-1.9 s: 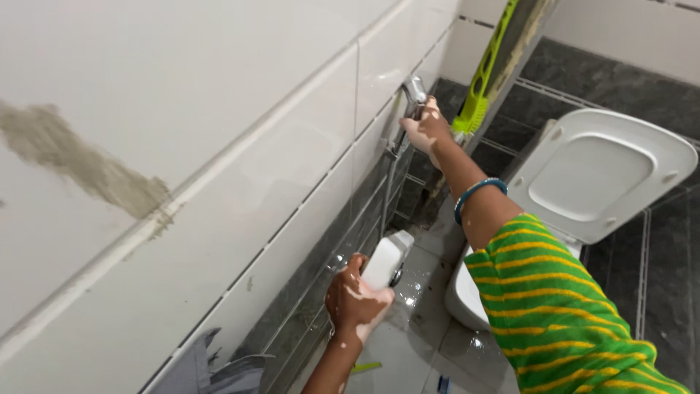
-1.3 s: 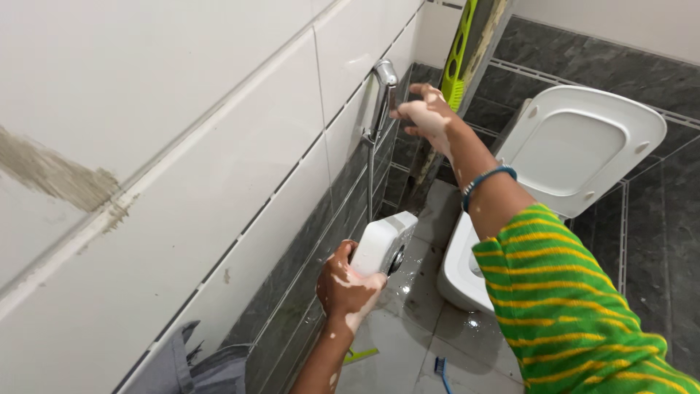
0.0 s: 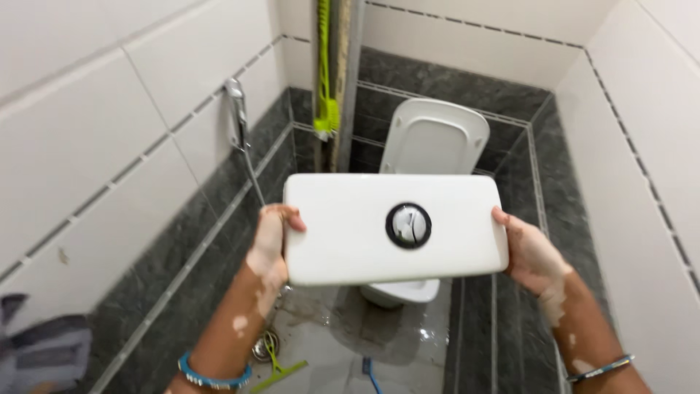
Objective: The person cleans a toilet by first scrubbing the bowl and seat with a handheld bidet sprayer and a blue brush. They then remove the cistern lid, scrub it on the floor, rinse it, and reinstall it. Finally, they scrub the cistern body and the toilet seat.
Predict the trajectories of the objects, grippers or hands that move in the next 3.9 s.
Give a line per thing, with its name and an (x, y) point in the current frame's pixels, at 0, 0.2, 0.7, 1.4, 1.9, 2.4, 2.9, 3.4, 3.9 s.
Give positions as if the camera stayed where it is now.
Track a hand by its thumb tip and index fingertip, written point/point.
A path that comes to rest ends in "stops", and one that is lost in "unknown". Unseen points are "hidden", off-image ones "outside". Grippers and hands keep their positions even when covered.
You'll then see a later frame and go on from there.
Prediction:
white cistern lid with chrome flush button: (396, 228) (412, 230) (406, 237) (414, 231) (441, 225) (464, 225) (463, 237) (478, 222) (499, 195)
white toilet seat ring: (434, 142) (434, 142) (434, 142) (434, 142) (434, 142) (434, 142) (434, 142) (434, 142) (442, 124)
left hand: (294, 211)/(293, 228) (310, 201)/(315, 214) (311, 217)/(313, 217) (320, 205)/(308, 204) (351, 199)/(340, 200) (376, 174)/(379, 184) (393, 174)/(394, 185) (436, 164)/(424, 176) (438, 133)/(434, 127)
right hand: (497, 207)/(473, 215) (516, 216)/(498, 228) (516, 228)/(499, 238) (528, 227)/(508, 240) (546, 223)/(530, 234) (560, 226)/(550, 235) (545, 262)/(543, 279) (531, 244)/(533, 246) (524, 207)/(535, 210)

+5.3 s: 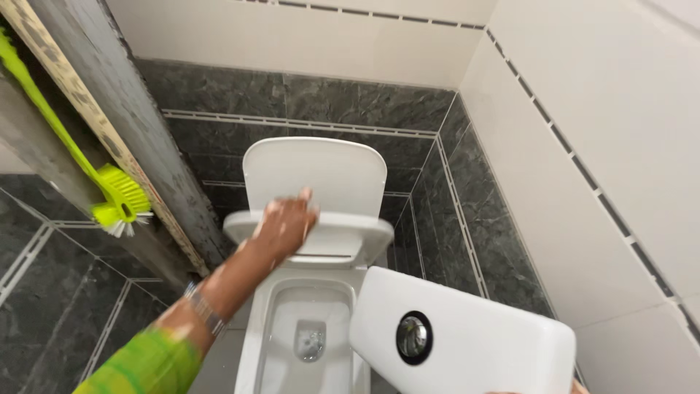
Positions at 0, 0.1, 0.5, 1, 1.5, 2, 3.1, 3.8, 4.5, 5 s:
white cistern lid with chrome flush button: (459, 339) (469, 343) (518, 350) (522, 357) (521, 378) (486, 382) outside outside outside outside
white toilet seat ring: (310, 233) (308, 267) outside stops
white toilet seat cover: (315, 184) (315, 184) (333, 199) (322, 213) (309, 310) (347, 341) stops
left hand: (304, 224)/(309, 217) (298, 270)/(291, 274) (343, 169)/(345, 137) (308, 179)/(313, 169) (317, 378)/(302, 373) (321, 292)/(337, 314) (202, 342)/(156, 362) outside outside (122, 390)/outside
right hand: (511, 376)/(526, 341) (509, 375)/(526, 340) (522, 375)/(541, 337) (532, 386)/(550, 345) outside/(567, 358) outside/(583, 382) outside outside outside outside

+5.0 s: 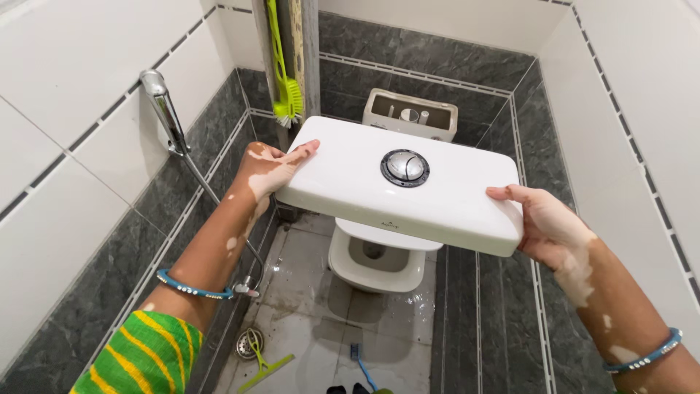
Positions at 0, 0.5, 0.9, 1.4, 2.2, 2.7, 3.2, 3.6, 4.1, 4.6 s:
white cistern lid with chrome flush button: (401, 183) (404, 182) (405, 180) (408, 182) (413, 176) (411, 174) (404, 147) (403, 131) (404, 125) (404, 106)
left hand: (315, 146)/(293, 170) (317, 144)/(291, 163) (318, 142)/(291, 162) (320, 144)/(301, 171) (325, 142)/(303, 166) (331, 143)/(311, 162) (354, 126)/(326, 136) (363, 116)/(341, 125) (367, 111)/(346, 116) (369, 92)/(354, 103)
right hand: (494, 191)/(489, 200) (493, 189)/(490, 198) (496, 187)/(494, 198) (504, 189)/(504, 199) (513, 182)/(505, 191) (495, 182)/(494, 192) (462, 151)/(466, 165) (451, 137)/(452, 145) (448, 129)/(446, 133) (445, 109)/(447, 113)

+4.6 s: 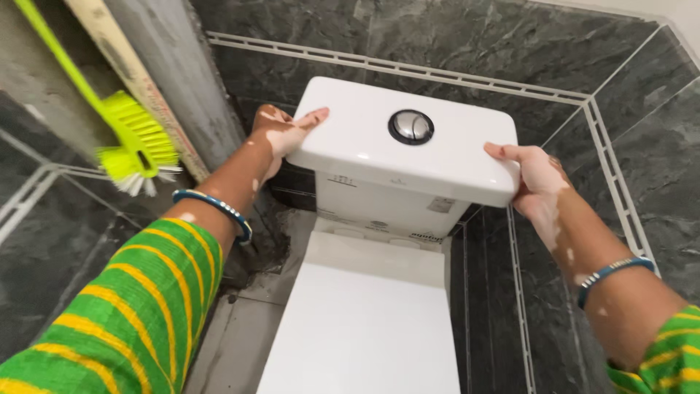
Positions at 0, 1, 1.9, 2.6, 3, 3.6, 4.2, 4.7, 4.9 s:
white cistern lid with chrome flush button: (405, 139) (398, 131) (400, 128) (401, 127) (397, 128) (400, 124) (394, 135) (388, 126) (388, 126)
left hand: (329, 113)/(302, 133) (317, 107)/(303, 124) (317, 103)/(295, 109) (317, 104)/(294, 112) (317, 105)/(297, 116) (323, 102)/(297, 109) (315, 113)/(294, 107) (317, 102)/(295, 98) (320, 101)/(298, 97)
right hand: (494, 148)/(493, 148) (478, 130)/(484, 130) (475, 126)/(487, 127) (478, 127)/(488, 123) (466, 129)/(470, 129) (456, 138)/(485, 133) (423, 197)/(486, 123) (386, 182)/(395, 129) (388, 182)/(394, 132)

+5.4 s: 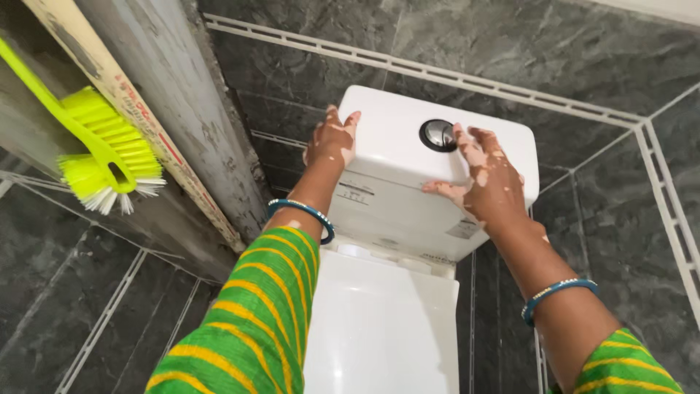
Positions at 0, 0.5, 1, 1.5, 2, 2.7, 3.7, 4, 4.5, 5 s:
left hand: (356, 112)/(331, 106) (364, 163)/(321, 126) (292, 338)/(279, 314) outside outside outside outside outside outside unknown
right hand: (424, 194)/(458, 129) (480, 213)/(493, 159) (500, 342)/(508, 317) outside outside outside outside outside outside outside

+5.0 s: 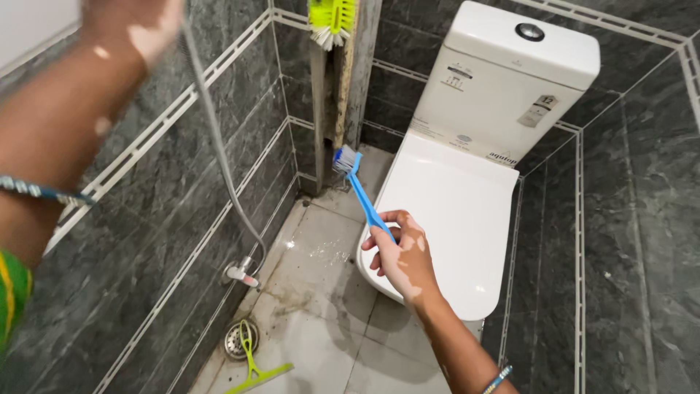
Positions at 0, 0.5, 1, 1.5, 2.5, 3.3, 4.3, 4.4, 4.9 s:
chrome handheld bidet sprayer: (259, 40) (381, 60) (461, 96) (497, 59) (494, 46) (496, 36) (455, 51) (454, 60) (459, 76)
small blue scrub brush: (364, 198) (431, 189) (498, 168) (526, 99) (528, 92) (497, 64) (472, 82) (472, 92) (471, 105)
right hand: (375, 227)/(376, 222) (442, 214)/(439, 215) (498, 192)/(497, 187) (523, 121)/(520, 113) (522, 111)/(523, 107) (504, 83)/(502, 78) (480, 107)/(474, 95) (490, 120)/(479, 107) (499, 129)/(479, 121)

